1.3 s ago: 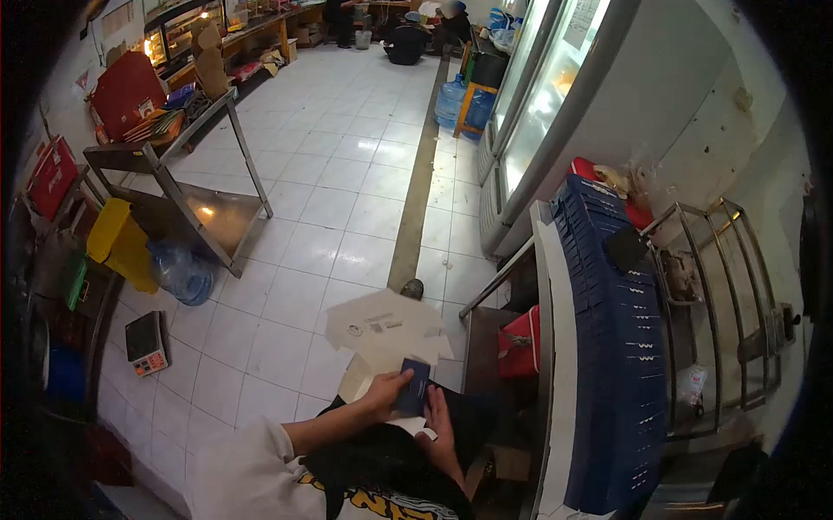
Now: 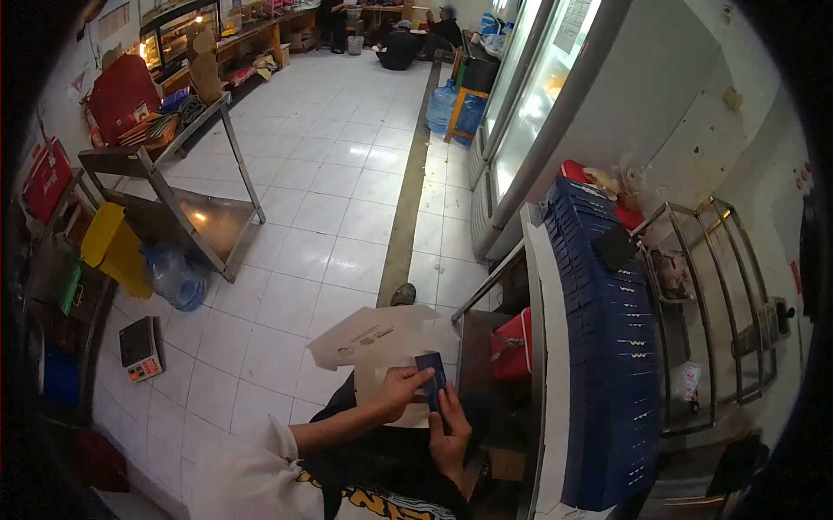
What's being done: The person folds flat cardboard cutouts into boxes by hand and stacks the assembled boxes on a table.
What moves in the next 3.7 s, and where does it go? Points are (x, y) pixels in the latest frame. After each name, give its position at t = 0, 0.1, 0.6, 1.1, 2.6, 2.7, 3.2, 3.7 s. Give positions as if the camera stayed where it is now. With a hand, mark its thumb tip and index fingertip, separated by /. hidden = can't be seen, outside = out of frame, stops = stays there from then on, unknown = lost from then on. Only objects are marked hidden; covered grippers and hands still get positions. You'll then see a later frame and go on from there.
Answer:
navy and white cardboard box: (393, 363) (397, 362) (409, 365) (408, 359) (427, 386) (411, 383) (402, 381) (421, 358)
left hand: (431, 370)/(435, 376) (434, 370)/(439, 376) (445, 376)/(440, 390) (439, 372)/(445, 383) (405, 403)/(397, 406) (406, 406)/(397, 409) (404, 412)/(398, 412) (391, 354)/(408, 361)
right hand: (435, 411)/(440, 391) (433, 412)/(438, 392) (448, 409)/(452, 392) (441, 412)/(451, 394) (450, 398)/(449, 392) (418, 403)/(421, 393) (409, 412)/(409, 398) (427, 410)/(432, 401)

